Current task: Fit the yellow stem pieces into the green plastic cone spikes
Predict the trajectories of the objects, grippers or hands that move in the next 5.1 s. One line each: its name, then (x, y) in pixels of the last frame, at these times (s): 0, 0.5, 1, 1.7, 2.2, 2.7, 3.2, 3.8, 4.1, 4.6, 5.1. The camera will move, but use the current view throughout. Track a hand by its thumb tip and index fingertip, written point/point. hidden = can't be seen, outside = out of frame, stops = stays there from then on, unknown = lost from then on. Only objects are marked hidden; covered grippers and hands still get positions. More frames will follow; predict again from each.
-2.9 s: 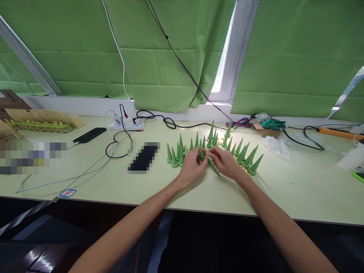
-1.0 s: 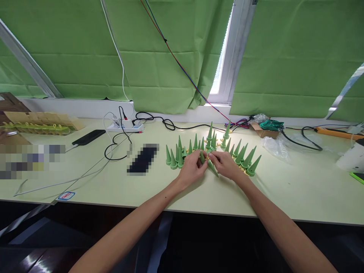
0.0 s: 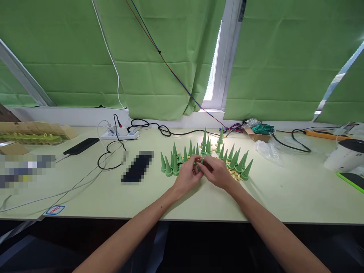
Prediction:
green plastic cone spike: (199, 164) (201, 157) (206, 136) (225, 137) (223, 147) stops
left hand: (202, 170)/(203, 162) (205, 174)/(204, 174) (215, 193)/(210, 199) (218, 192)/(211, 198) (213, 180)/(209, 187) (210, 177)/(206, 184) (206, 179)/(207, 179) (203, 177)/(204, 179) (202, 176)/(202, 180) (202, 172)/(204, 175) (200, 169)/(208, 164)
right hand: (201, 164)/(201, 168) (204, 156)/(203, 159) (212, 133)/(214, 140) (229, 131)/(230, 136) (225, 139)/(227, 143) unknown

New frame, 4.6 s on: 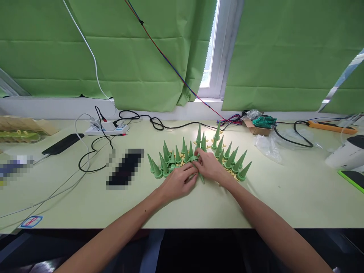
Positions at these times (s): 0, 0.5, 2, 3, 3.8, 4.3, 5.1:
green plastic cone spike: (194, 159) (198, 154) (191, 150) (205, 177) stops
green plastic cone spike: (201, 177) (201, 177) (201, 177) (198, 160) hidden hidden hidden
left hand: (195, 176)/(197, 178) (193, 173)/(201, 167) (196, 153)/(191, 159) (210, 183)/(197, 186) stops
right hand: (195, 162)/(194, 158) (195, 156)/(198, 154) (201, 157)/(196, 155) (207, 159)/(197, 151) (197, 160)/(192, 150) (198, 160)/(193, 154) (197, 158)/(193, 157)

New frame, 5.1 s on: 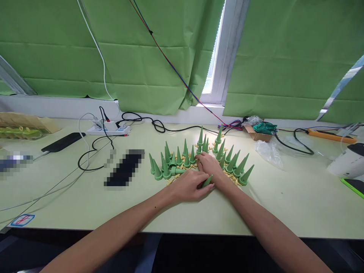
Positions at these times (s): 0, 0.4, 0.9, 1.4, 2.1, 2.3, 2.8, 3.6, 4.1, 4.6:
green plastic cone spike: (207, 181) (207, 181) (205, 178) (196, 162) (194, 160) (194, 160) (193, 158) (190, 155) stops
left hand: (213, 187)/(200, 188) (213, 187)/(200, 188) (211, 184)/(198, 186) (202, 166)/(193, 173) (201, 165)/(193, 173) (200, 164)/(193, 171) (200, 162)/(193, 171) (198, 157)/(195, 162) (195, 154)/(194, 158) (199, 157)/(196, 158)
right hand: (198, 161)/(195, 160) (199, 161)/(195, 159) (199, 158)/(194, 157) (201, 155)/(197, 154) (202, 155)/(195, 156) (202, 154)/(196, 154) (202, 154)/(196, 155) (203, 153)/(198, 153) (204, 153)/(204, 156) (203, 153)/(205, 156)

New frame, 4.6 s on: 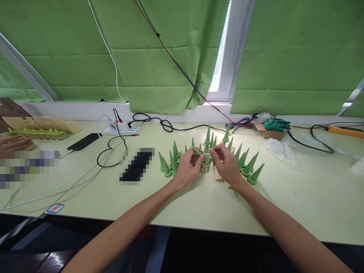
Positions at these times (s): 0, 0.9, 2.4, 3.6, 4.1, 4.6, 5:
right hand: (210, 151)/(212, 154) (210, 152)/(211, 156) (206, 156)/(207, 161) (206, 156)/(209, 162) (206, 156)/(209, 163) (206, 156)/(207, 159) (206, 156)/(210, 163)

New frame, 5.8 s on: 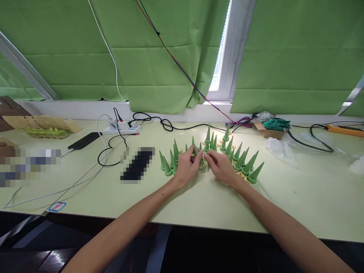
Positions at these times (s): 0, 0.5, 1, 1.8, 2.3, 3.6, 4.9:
right hand: (206, 155)/(210, 164) (206, 156)/(213, 165) (206, 155)/(213, 165) (204, 158)/(204, 160) (205, 156)/(212, 165) stops

